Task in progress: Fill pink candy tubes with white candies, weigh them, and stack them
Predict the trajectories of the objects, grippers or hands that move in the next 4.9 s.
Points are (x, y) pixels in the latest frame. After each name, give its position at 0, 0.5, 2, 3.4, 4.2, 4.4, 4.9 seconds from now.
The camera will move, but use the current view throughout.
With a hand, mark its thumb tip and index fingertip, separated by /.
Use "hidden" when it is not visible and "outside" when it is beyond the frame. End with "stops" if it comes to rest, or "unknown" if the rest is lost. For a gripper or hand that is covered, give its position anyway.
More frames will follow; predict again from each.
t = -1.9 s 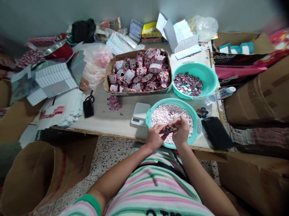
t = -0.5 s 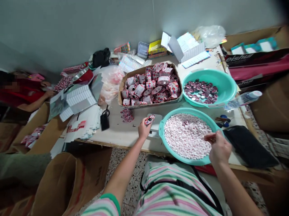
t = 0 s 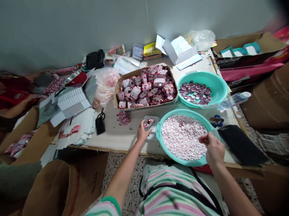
left hand: (150, 130)/(145, 120) (132, 157)/(128, 156) outside outside outside outside outside
right hand: (209, 133)/(203, 137) (206, 136)/(200, 141) outside outside outside/(122, 196) outside/(121, 195) outside/(106, 210)

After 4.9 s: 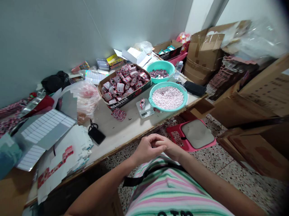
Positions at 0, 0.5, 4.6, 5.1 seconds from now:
left hand: (165, 148)/(166, 144) (171, 147)/(166, 147) (141, 128)/(142, 129) (140, 127)/(141, 129)
right hand: (155, 147)/(151, 141) (160, 145)/(158, 135) unknown

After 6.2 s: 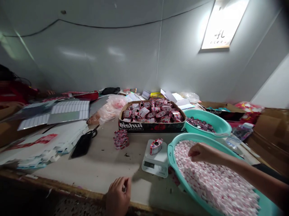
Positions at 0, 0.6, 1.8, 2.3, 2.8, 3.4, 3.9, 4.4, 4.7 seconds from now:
small dark pink tube cap: hidden hidden hidden hidden hidden (206, 165) (205, 166) (215, 170) (215, 170)
left hand: (129, 180)/(129, 183) (128, 180)/(129, 182) (132, 177)/(131, 180) (143, 153)/(143, 155) (141, 158)/(141, 161) (136, 181)/(136, 182) (137, 181)/(137, 183) (135, 182)/(136, 184) (134, 183)/(135, 185)
right hand: (195, 160)/(192, 160) (157, 140)/(157, 139) unknown

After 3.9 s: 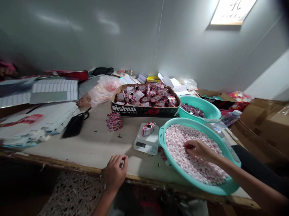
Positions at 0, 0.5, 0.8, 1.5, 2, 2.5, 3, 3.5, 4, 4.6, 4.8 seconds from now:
small dark pink tube cap: (190, 146) (197, 149) stops
right hand: (188, 150)/(186, 152) (165, 124)/(163, 125) (150, 125)/(148, 124) (192, 133)/(191, 133) (174, 144)/(171, 143) (164, 126)/(163, 126) (148, 126)/(147, 125) stops

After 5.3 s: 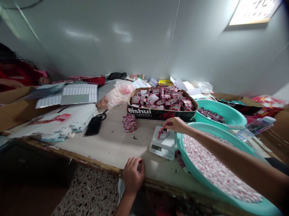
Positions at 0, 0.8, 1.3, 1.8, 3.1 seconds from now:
pink patterned candy tube: (163, 133) (163, 133) (163, 133) (165, 131) (176, 174)
left hand: (143, 162)/(144, 163) (143, 161)/(144, 162) (153, 145)/(152, 143) (166, 135)/(163, 130) (177, 180)/(177, 169)

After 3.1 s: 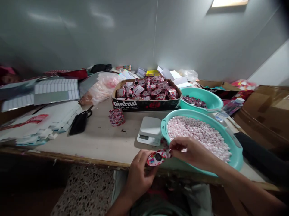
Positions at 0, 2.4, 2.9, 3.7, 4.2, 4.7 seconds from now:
pink patterned candy tube: (157, 158) hidden hidden (130, 172) (143, 166) (145, 168)

